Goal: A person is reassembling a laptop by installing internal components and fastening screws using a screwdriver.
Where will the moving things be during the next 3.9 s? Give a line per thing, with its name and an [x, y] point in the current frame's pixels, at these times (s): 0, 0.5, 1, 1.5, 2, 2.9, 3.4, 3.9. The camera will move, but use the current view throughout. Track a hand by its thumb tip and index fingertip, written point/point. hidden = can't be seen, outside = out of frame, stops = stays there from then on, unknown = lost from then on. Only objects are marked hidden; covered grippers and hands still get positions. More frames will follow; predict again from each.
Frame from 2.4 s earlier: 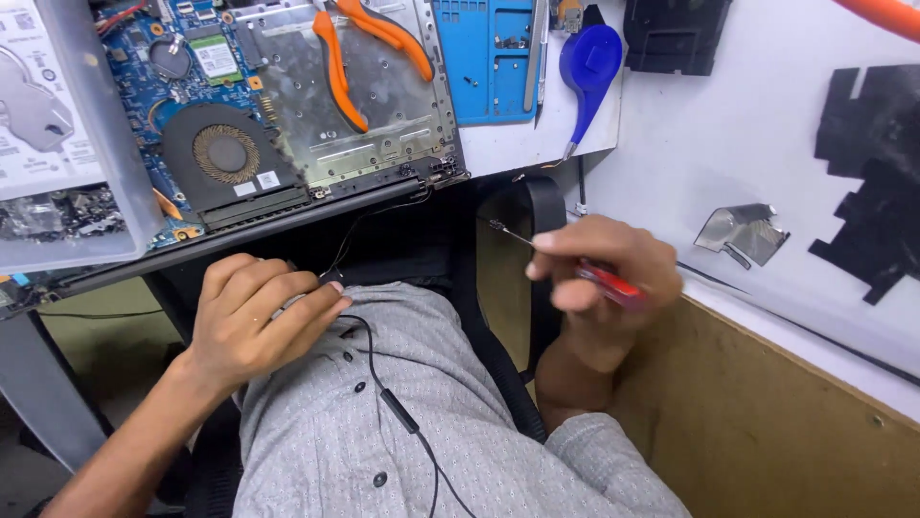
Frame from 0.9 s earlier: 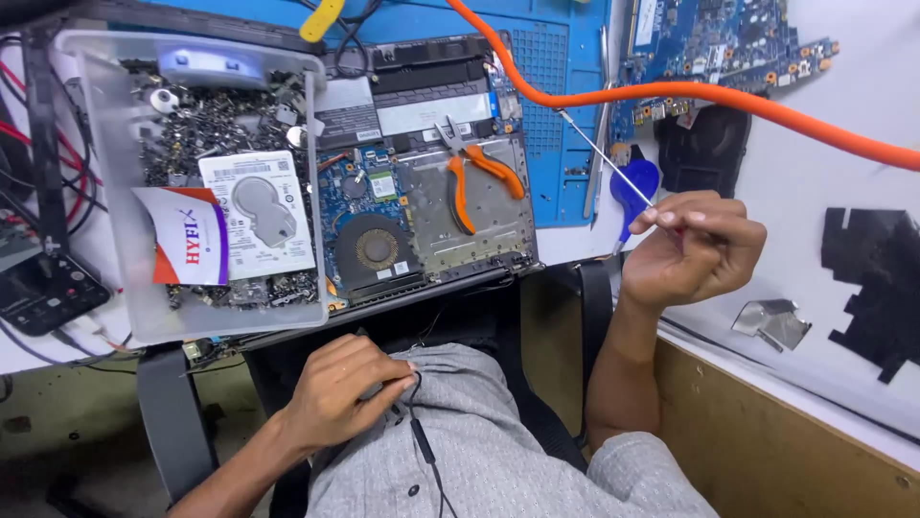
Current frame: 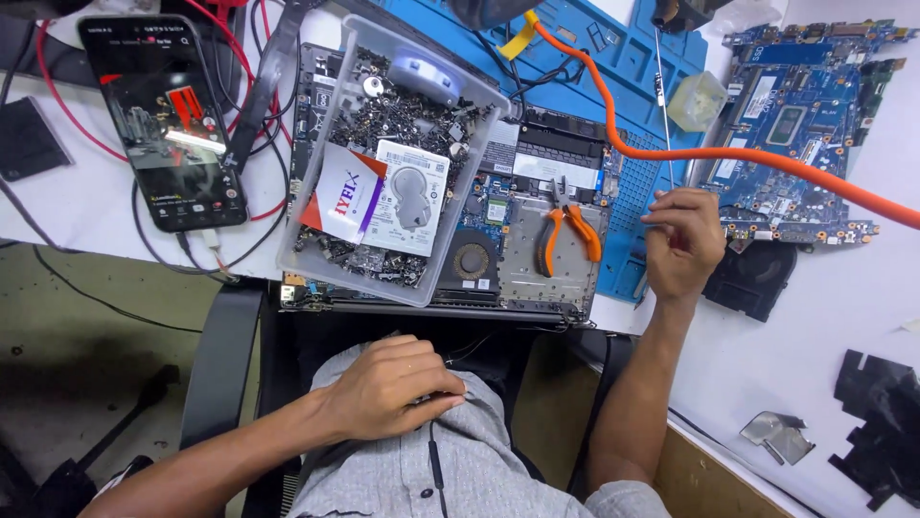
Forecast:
long red-handled screwdriver: [670, 161] [647, 147] [643, 135] stops
laptop hard drive with white label: [408, 197] [408, 197] [408, 197] [408, 197] [408, 197] [411, 209] [428, 181] [457, 115]
white, orange and purple HYFIX card: [342, 193] [342, 193] [342, 193] [342, 193] [342, 193] hidden hidden [359, 285]
left hand: [463, 398]/[459, 390] [460, 389]/[456, 382] [459, 396]/[451, 389] [446, 391]/[392, 399] [372, 326]/[318, 353] [356, 196]/[367, 169] [330, 234]/[357, 205] [347, 276]/[350, 267]
right hand: [659, 211]/[647, 218] [640, 216]/[622, 214] [642, 220]/[622, 216] [633, 219]/[617, 215] [619, 221]/[606, 220] [383, 263]/[408, 149] [415, 207]/[425, 124] [458, 126]/[480, 80]

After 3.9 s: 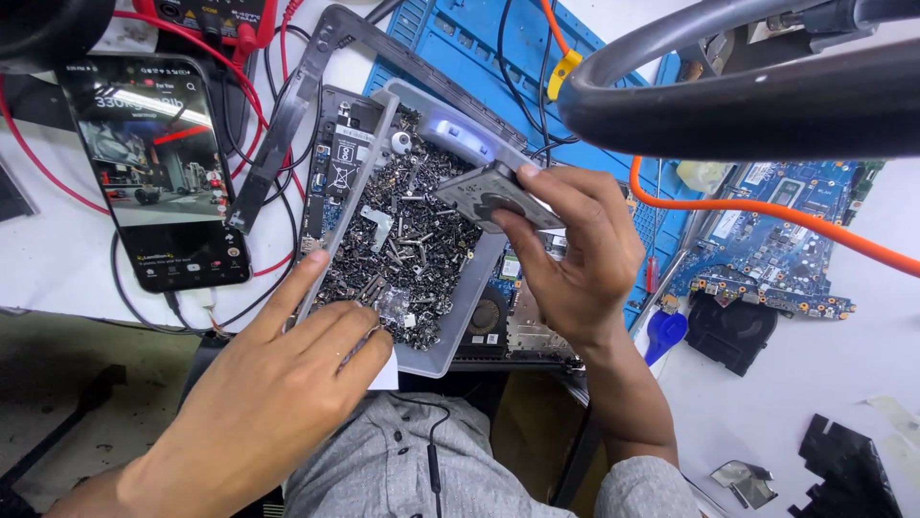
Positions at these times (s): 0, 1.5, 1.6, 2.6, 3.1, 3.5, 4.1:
laptop hard drive with white label: [497, 199] [486, 160] stops
left hand: [365, 361]/[369, 352] [420, 337]/[428, 257] [414, 336]/[435, 259] [403, 300]/[417, 295] [410, 296]/[416, 278] [413, 301]/[406, 285] [417, 310]/[403, 287]
right hand: [496, 208]/[532, 175] [508, 254]/[489, 249] [513, 257]/[491, 253] [460, 275]/[468, 277] [460, 284]/[462, 274] [455, 282]/[476, 278] [447, 290]/[463, 289]

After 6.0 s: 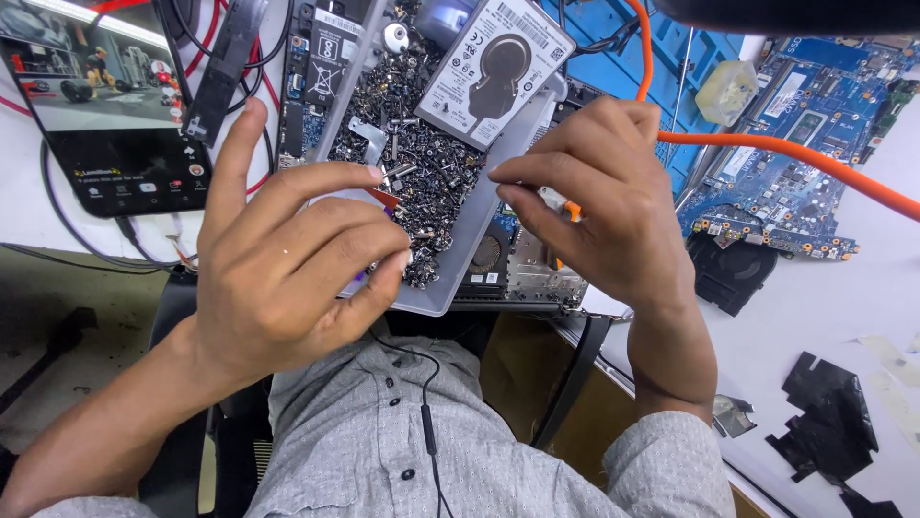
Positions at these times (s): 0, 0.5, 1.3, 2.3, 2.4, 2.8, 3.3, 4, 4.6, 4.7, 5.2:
white, orange and purple HYFIX card: [367, 237] hidden hidden hidden hidden hidden hidden hidden [368, 282] [370, 274] [368, 225]
left hand: [406, 245]/[393, 251] [394, 246]/[390, 235] [393, 246]/[382, 240] [393, 249]/[383, 237] [393, 249]/[383, 235] [390, 251]/[383, 232] [390, 252]/[383, 233] [393, 255]/[382, 234] [400, 246]/[389, 238] [400, 245]/[388, 243] [401, 250]/[392, 246]
right hand: [493, 185]/[496, 178] [457, 204]/[457, 195] [442, 191]/[452, 181] [444, 176]/[463, 192] [444, 173]/[462, 191] [466, 179]/[464, 188] [452, 177]/[468, 195] [488, 194]/[495, 196] [518, 239]/[536, 242] [540, 262]/[554, 258] [552, 293]/[567, 294]

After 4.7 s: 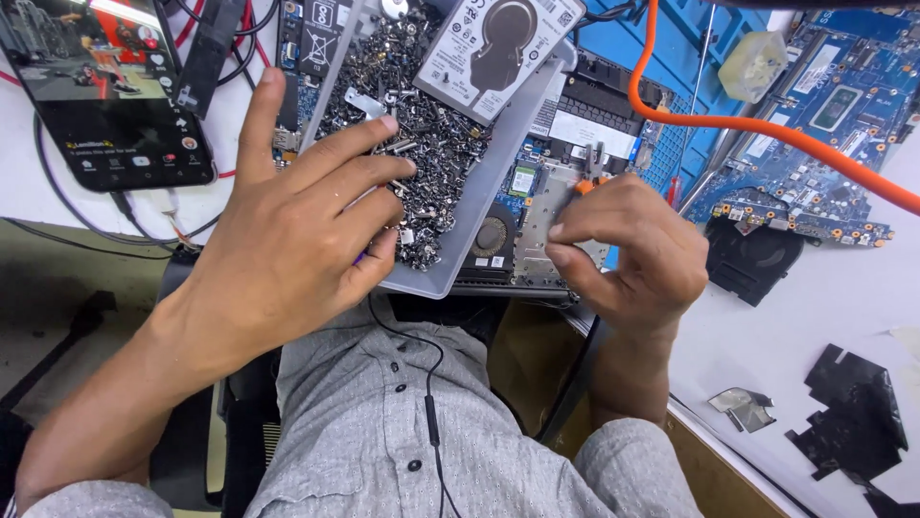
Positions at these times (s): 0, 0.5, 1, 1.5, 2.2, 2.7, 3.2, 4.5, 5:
white, orange and purple HYFIX card: [368, 249] [367, 199] [371, 240] [376, 226] [343, 164] [375, 190] stops
left hand: [400, 219]/[387, 217] [402, 225]/[392, 221] [408, 228]/[396, 236] [402, 215]/[423, 163] [405, 218]/[424, 182] [398, 195]/[416, 172] [419, 197]/[392, 196] [409, 199]/[429, 182] [418, 181]/[412, 172]
right hand: [546, 238]/[561, 234] [560, 275]/[576, 276] [595, 303]/[589, 300] [662, 253]/[669, 262] [668, 246]/[669, 250] stops

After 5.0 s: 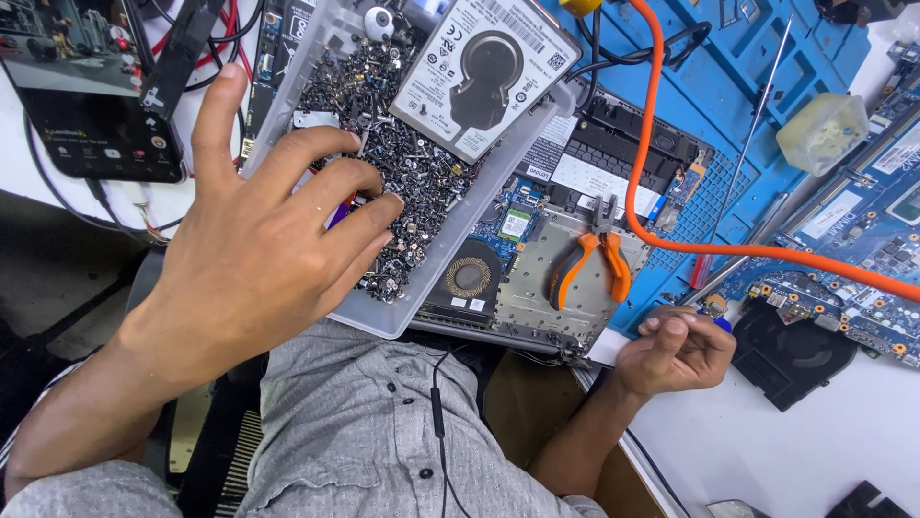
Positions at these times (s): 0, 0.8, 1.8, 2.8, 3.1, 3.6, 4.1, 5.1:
white, orange and purple HYFIX card: [335, 213] hidden hidden [335, 192] [339, 195] [334, 194] [322, 183] [322, 188]
left hand: [389, 214]/[380, 205] [384, 165]/[407, 187] [348, 198]/[383, 202] [388, 202]/[379, 180] [388, 203]/[394, 172] [396, 204]/[385, 186] [384, 205]/[382, 148] [389, 208]/[385, 150]

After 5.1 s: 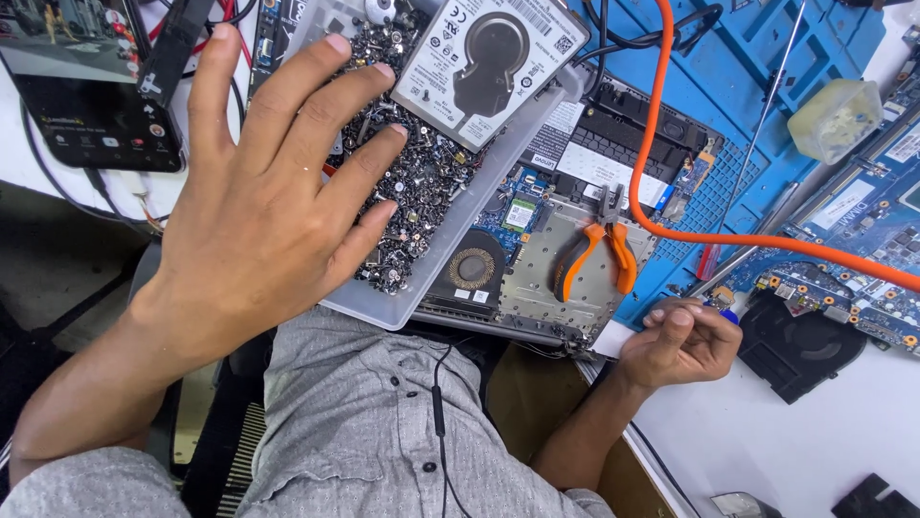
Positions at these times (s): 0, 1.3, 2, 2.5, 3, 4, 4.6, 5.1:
white, orange and purple HYFIX card: [325, 177] [328, 174] hidden hidden [322, 172] hidden [354, 242] [354, 242]
left hand: [393, 198]/[389, 138] [402, 207]/[385, 156] [400, 201]/[376, 110] [400, 198]/[343, 177] [397, 198]/[380, 155] [379, 144]/[384, 146] [380, 91]/[378, 142] [381, 82]/[374, 123]

